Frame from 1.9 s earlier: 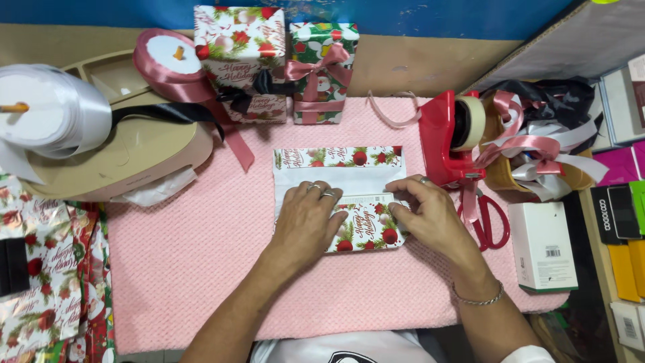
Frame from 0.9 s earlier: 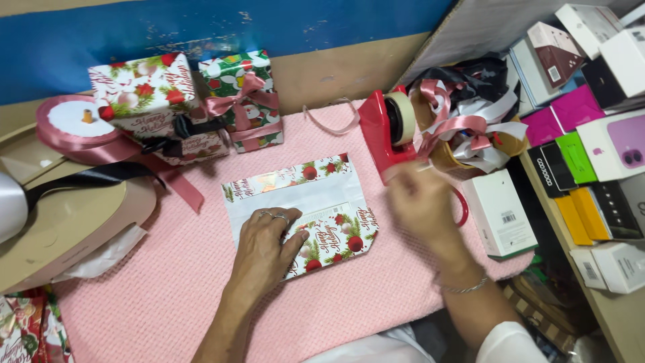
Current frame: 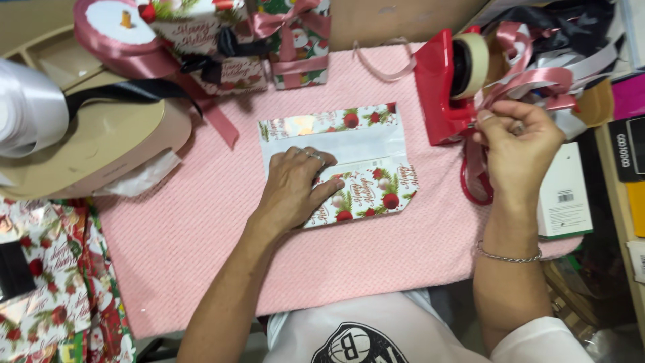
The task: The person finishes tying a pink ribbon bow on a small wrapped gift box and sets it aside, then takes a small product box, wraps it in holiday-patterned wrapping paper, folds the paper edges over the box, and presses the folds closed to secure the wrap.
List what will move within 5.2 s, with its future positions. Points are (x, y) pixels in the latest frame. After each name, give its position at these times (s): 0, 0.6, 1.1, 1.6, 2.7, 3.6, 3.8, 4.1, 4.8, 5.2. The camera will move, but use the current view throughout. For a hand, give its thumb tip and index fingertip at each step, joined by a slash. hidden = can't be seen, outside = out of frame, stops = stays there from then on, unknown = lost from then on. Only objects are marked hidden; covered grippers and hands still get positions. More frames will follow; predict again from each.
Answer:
left hand: (341, 185)/(332, 165) (338, 183)/(329, 165) (335, 182)/(327, 162) (336, 181)/(327, 161) (338, 181)/(328, 163) (334, 184)/(331, 165) (335, 186)/(329, 165) (335, 186)/(329, 166) (336, 186)/(332, 165) (335, 229)/(325, 223)
right hand: (486, 110)/(494, 105) (476, 120)/(488, 123) (471, 123)/(482, 126) (484, 126)/(477, 128) (471, 128)/(466, 132) (354, 172)/(357, 182) (352, 174)/(358, 183) (343, 171)/(353, 174) (349, 167)/(371, 161) (347, 167)/(352, 161)

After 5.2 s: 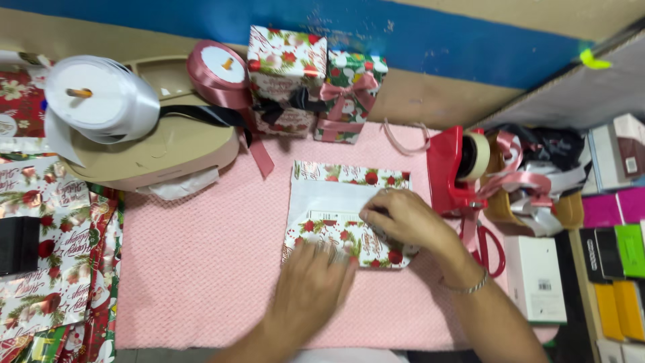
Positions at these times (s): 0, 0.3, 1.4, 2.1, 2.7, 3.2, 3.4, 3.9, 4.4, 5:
small box in holiday wrapping paper: (349, 228) (338, 256) (345, 215) (350, 209) (351, 204) (353, 205) (349, 202) stops
left hand: (346, 269)/(338, 262) (326, 278)/(295, 253) (345, 238)/(346, 233) (356, 255)/(331, 252) (339, 226)/(333, 230) (313, 219)/(315, 219) (302, 214)/(299, 215) (308, 192)/(294, 188) (324, 191)/(315, 185) (325, 189)/(314, 182)
right hand: (364, 216)/(368, 212) (352, 260)/(351, 264) (355, 287)/(347, 267) (363, 259)/(356, 248) (395, 220)/(395, 216) (386, 203)/(391, 205) (386, 202)/(391, 204) (384, 201)/(389, 202) (384, 199)/(390, 197) (385, 191)/(389, 191)

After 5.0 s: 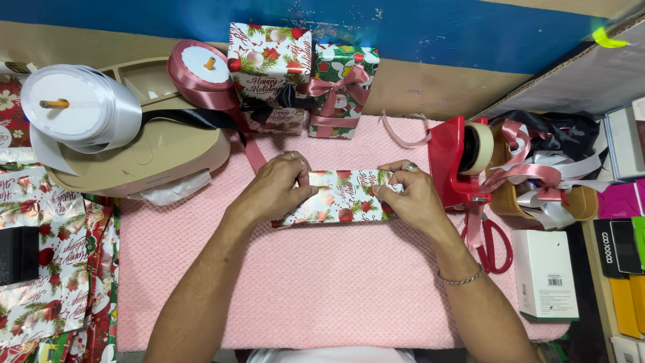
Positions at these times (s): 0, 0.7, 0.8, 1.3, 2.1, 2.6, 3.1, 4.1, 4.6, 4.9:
left hand: (314, 190)/(302, 183) (338, 235)/(346, 201) (335, 236)/(347, 200) (328, 235)/(350, 192) (330, 232)/(350, 191) (331, 232)/(351, 190) (328, 231)/(351, 190) (326, 233)/(350, 191) (339, 229)/(354, 190) (349, 229)/(354, 195)
right hand: (376, 189)/(380, 188) (379, 188)/(395, 193) (385, 184)/(404, 194) (446, 193)/(449, 193) (474, 178)/(483, 170) (472, 186)/(483, 182) (476, 190)/(483, 187) (466, 191)/(464, 197) (423, 203)/(420, 203) (350, 179)/(354, 180)

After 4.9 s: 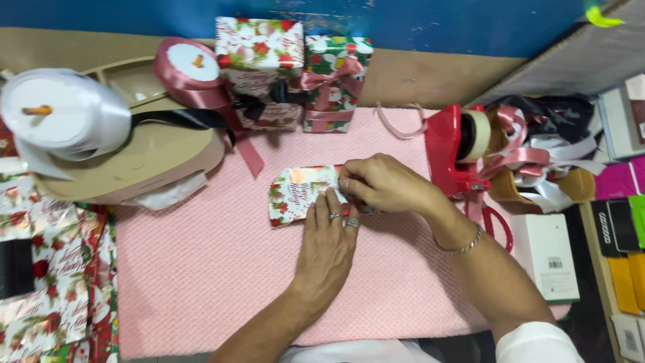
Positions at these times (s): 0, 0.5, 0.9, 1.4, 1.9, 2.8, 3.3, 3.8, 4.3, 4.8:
small box in holiday wrapping paper: (335, 194) (336, 191) (336, 192) (336, 192) (336, 194) (329, 216) (344, 212) (338, 215) (340, 219) (343, 235)
left hand: (345, 233)/(349, 198) (345, 235)/(350, 205) (346, 235)/(348, 206) (347, 236)/(353, 195) (346, 235)/(352, 194) (318, 256)/(299, 231) (295, 194)/(267, 170) (284, 217)/(266, 190) (279, 234)/(253, 221) (328, 255)/(298, 232)
right hand: (344, 182)/(348, 183) (340, 175)/(346, 179) (338, 178)/(348, 176) (337, 182)/(358, 179) (336, 177)/(357, 181) (331, 216)/(345, 188) (402, 254)/(400, 250) (387, 229)/(385, 224) (347, 217)/(350, 183) (336, 229)/(343, 193)

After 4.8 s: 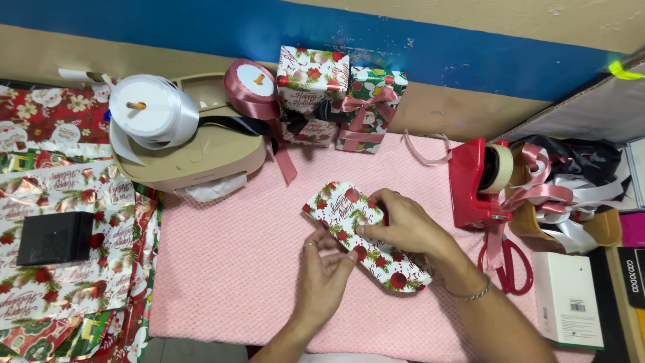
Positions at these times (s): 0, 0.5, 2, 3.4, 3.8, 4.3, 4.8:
small box in holiday wrapping paper: (367, 238) (374, 255) (392, 272) (400, 273) (400, 269) stops
left hand: (351, 253)/(325, 229) (339, 257)/(337, 229) (389, 270)/(370, 244) (392, 292)/(394, 272) (397, 295)/(419, 260) (404, 293)/(409, 275) (404, 269)/(393, 252)
right hand: (362, 231)/(371, 199) (375, 273)/(416, 231) (444, 281)/(405, 254) (444, 278)/(401, 254) (436, 274)/(399, 253) (433, 274)/(399, 253) (441, 267)/(395, 255)

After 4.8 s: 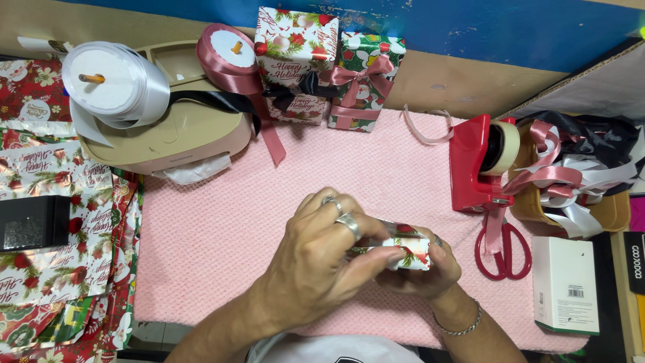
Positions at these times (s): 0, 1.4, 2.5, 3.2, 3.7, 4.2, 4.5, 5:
small box in holiday wrapping paper: (393, 250) (378, 249) (377, 263) (386, 257) (404, 203) (392, 242) (378, 209) (378, 192)
left hand: (393, 260)/(380, 241) (369, 235)/(367, 232) (379, 237)/(384, 227) (375, 258)/(380, 232) (320, 185)/(326, 181) (339, 193)/(344, 196) (331, 188)/(335, 190) (336, 216)/(338, 189)
right hand: (436, 249)/(388, 238) (377, 268)/(397, 228) (372, 275)/(393, 241) (381, 263)/(396, 216) (401, 230)/(398, 173) (377, 242)/(368, 208) (364, 216)/(361, 197) (365, 209)/(370, 179)

